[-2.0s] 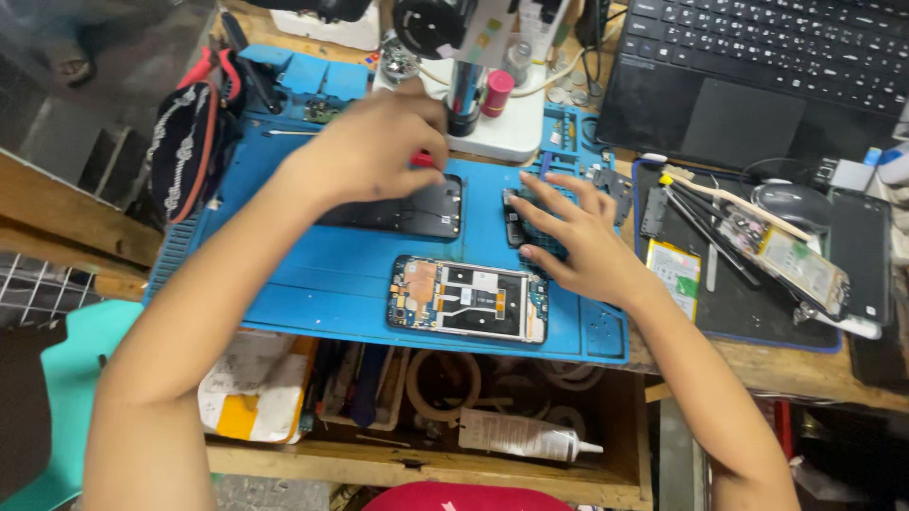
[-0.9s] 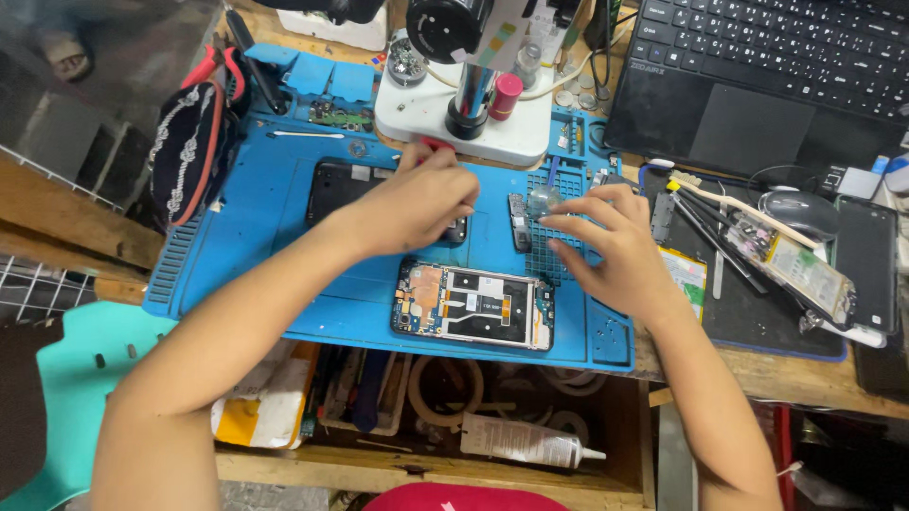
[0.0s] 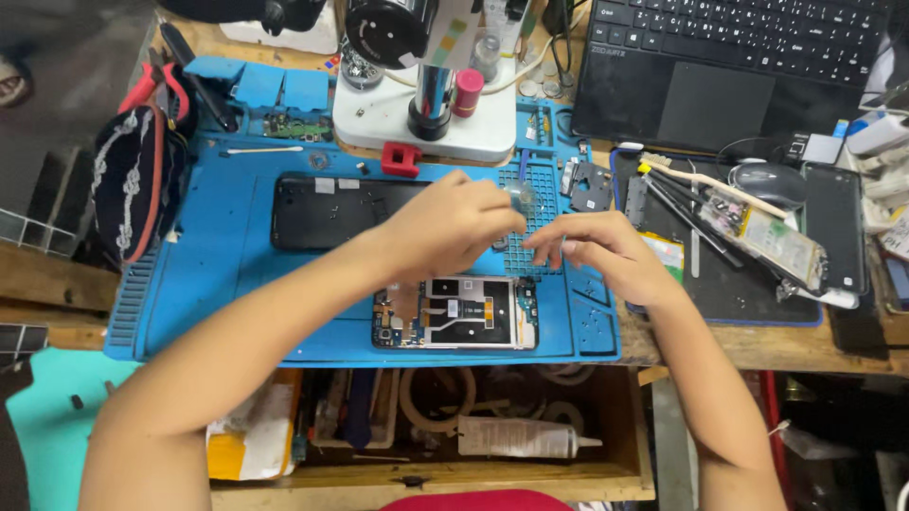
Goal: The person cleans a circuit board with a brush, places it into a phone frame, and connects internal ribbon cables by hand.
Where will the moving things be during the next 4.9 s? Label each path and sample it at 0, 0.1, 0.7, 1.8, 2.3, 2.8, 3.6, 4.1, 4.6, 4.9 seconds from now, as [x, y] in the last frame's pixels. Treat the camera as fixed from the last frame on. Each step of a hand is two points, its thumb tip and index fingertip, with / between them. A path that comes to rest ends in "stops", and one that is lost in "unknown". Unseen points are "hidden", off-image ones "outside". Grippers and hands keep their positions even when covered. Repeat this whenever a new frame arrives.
left hand: [496, 240]/[518, 234] [494, 251]/[518, 242] [498, 261]/[506, 252] [485, 276]/[513, 281] [483, 276]/[516, 281] [484, 258]/[487, 253] [482, 274]/[492, 268] [482, 303]/[510, 299] [491, 305]/[506, 308] [493, 307]/[507, 307]
right hand: [560, 249]/[532, 243] [545, 263]/[533, 254] [519, 274]/[520, 268] [524, 275]/[522, 268] [525, 271]/[521, 264] [524, 268]/[521, 264] [521, 285]/[515, 273] [526, 290]/[517, 273] [525, 286]/[514, 271] [525, 286]/[515, 266]

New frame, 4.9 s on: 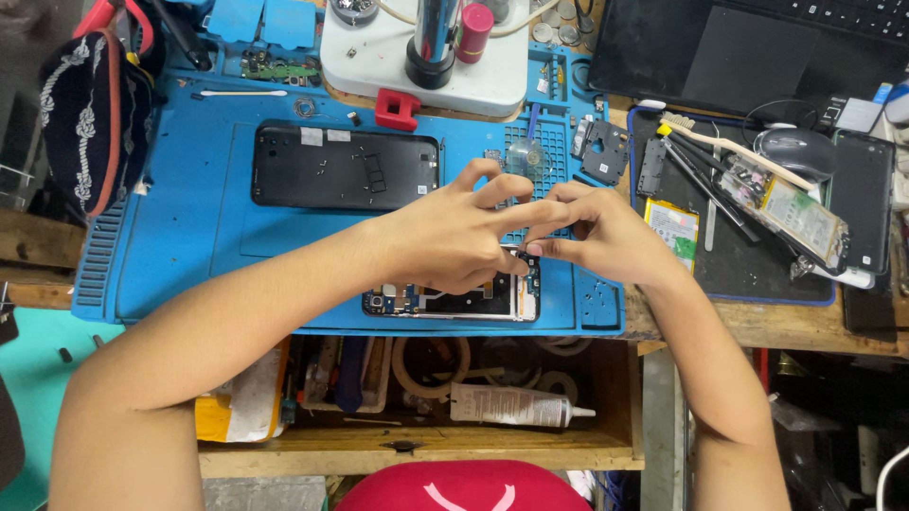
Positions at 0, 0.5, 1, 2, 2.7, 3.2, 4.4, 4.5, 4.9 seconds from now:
right hand: [533, 257]/[524, 234] [532, 254]/[530, 229] [549, 232]/[537, 211] [552, 288]/[544, 276] [554, 284]/[545, 271] stops

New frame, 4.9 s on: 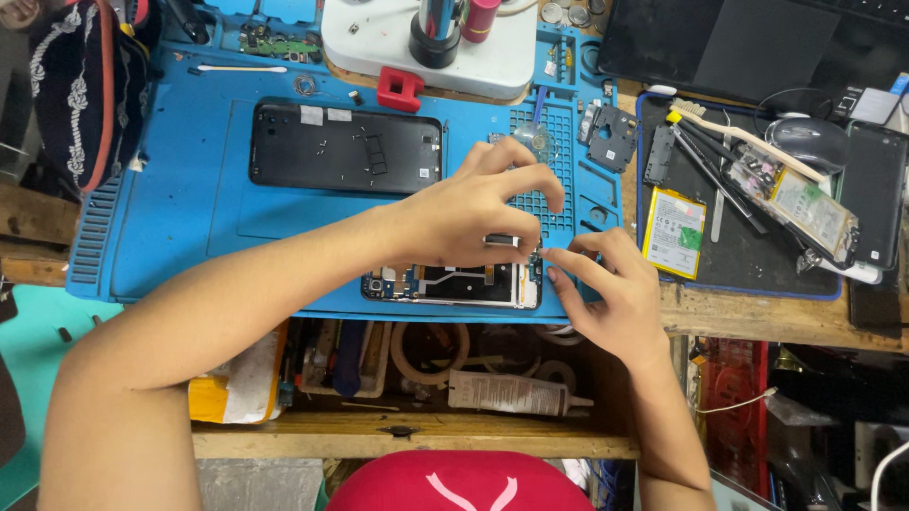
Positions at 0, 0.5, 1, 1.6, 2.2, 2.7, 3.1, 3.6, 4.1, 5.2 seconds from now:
left hand: [520, 264]/[509, 254] [510, 261]/[505, 260] [508, 266]/[512, 265] [508, 267]/[505, 265] [511, 268]/[493, 258] [503, 264]/[523, 263] [502, 264]/[521, 264] [504, 261]/[528, 261] [508, 262]/[532, 257] [498, 246]/[535, 234]

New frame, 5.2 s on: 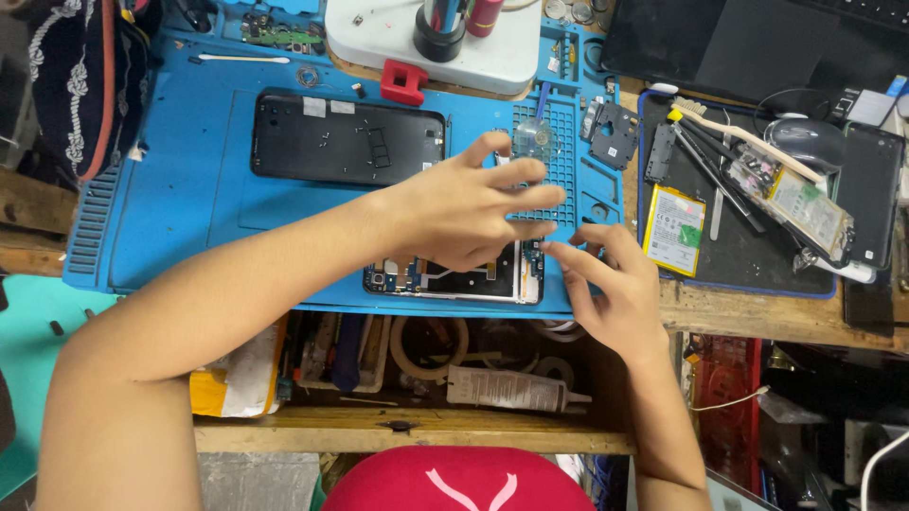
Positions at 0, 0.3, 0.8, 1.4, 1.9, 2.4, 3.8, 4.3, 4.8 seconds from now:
thin black antenna cable: hidden hidden hidden [519, 218] [520, 216] [524, 219] [506, 219] [484, 218] [471, 206]
left hand: [503, 241]/[539, 230] [511, 224]/[521, 222] [502, 226]/[491, 220] [521, 237]/[524, 219] [517, 233]/[505, 223] [517, 235]/[505, 224] [507, 242]/[521, 238] [490, 197]/[493, 192] [391, 227]/[417, 199]
right hand: [570, 264]/[550, 242] [566, 255]/[551, 232] [561, 254]/[552, 223] [559, 258]/[539, 221] [562, 261]/[538, 224] [565, 262]/[541, 226] [559, 257]/[544, 225] [562, 269]/[537, 237] [562, 256]/[540, 225]

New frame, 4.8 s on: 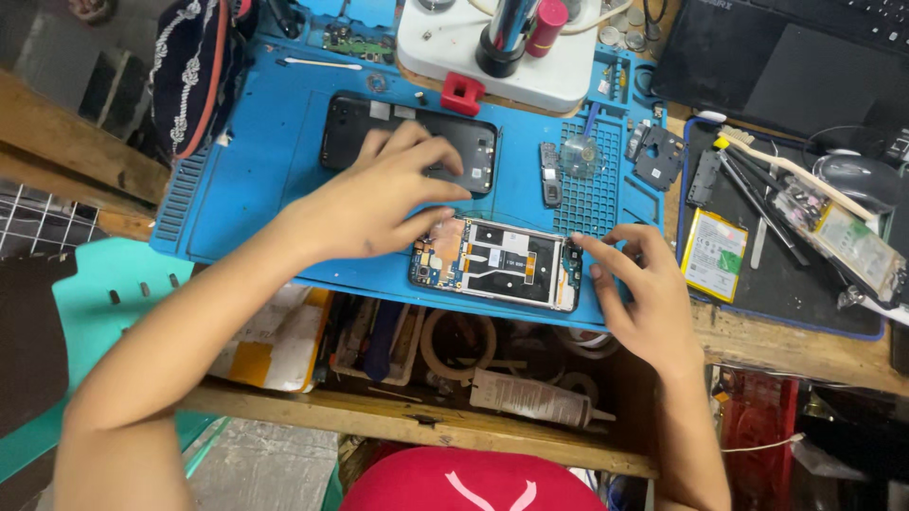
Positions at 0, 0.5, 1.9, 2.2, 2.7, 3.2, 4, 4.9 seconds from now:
left hand: [439, 227]/[465, 203] [452, 238]/[474, 223] [463, 228]/[475, 215] [507, 272]/[534, 236] [520, 274]/[532, 231] [527, 285]/[530, 243] [534, 283]/[542, 231] [533, 283]/[538, 233]
right hand: [598, 268]/[580, 236] [591, 265]/[567, 233] [566, 276]/[563, 229] [561, 277]/[563, 227] [564, 277]/[560, 232] [562, 277]/[562, 235] [559, 279]/[563, 233] [579, 280]/[566, 244]

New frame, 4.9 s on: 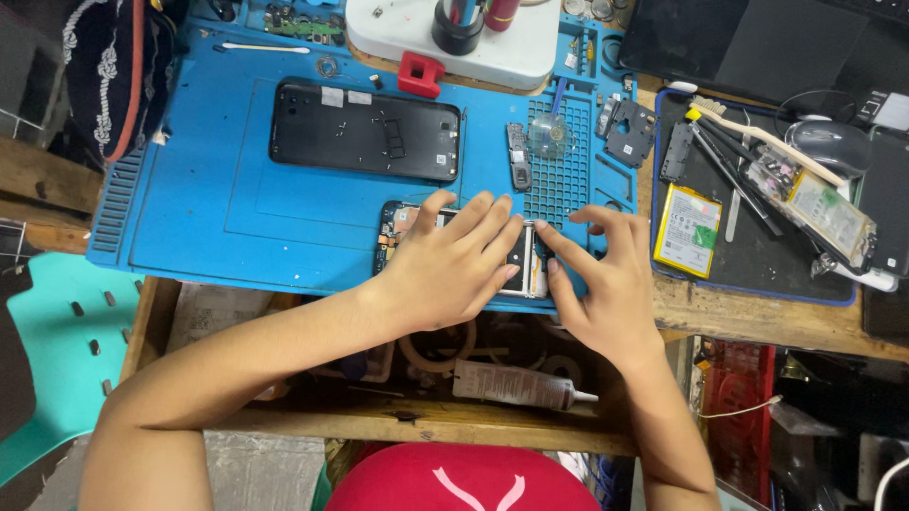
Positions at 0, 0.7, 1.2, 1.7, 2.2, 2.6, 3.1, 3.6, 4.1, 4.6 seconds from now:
left hand: [508, 269]/[512, 216] [507, 267]/[512, 217] [508, 264]/[511, 215] [508, 263]/[509, 214] [507, 263]/[508, 214] [505, 265]/[504, 214] [497, 251]/[486, 209] [439, 243]/[439, 208] [403, 237]/[420, 209] [389, 243]/[408, 215]
right hand: [556, 263]/[540, 227] [572, 266]/[547, 237] [571, 275]/[545, 243] [569, 273]/[547, 244] [570, 258]/[551, 231] [554, 252]/[534, 218] stops

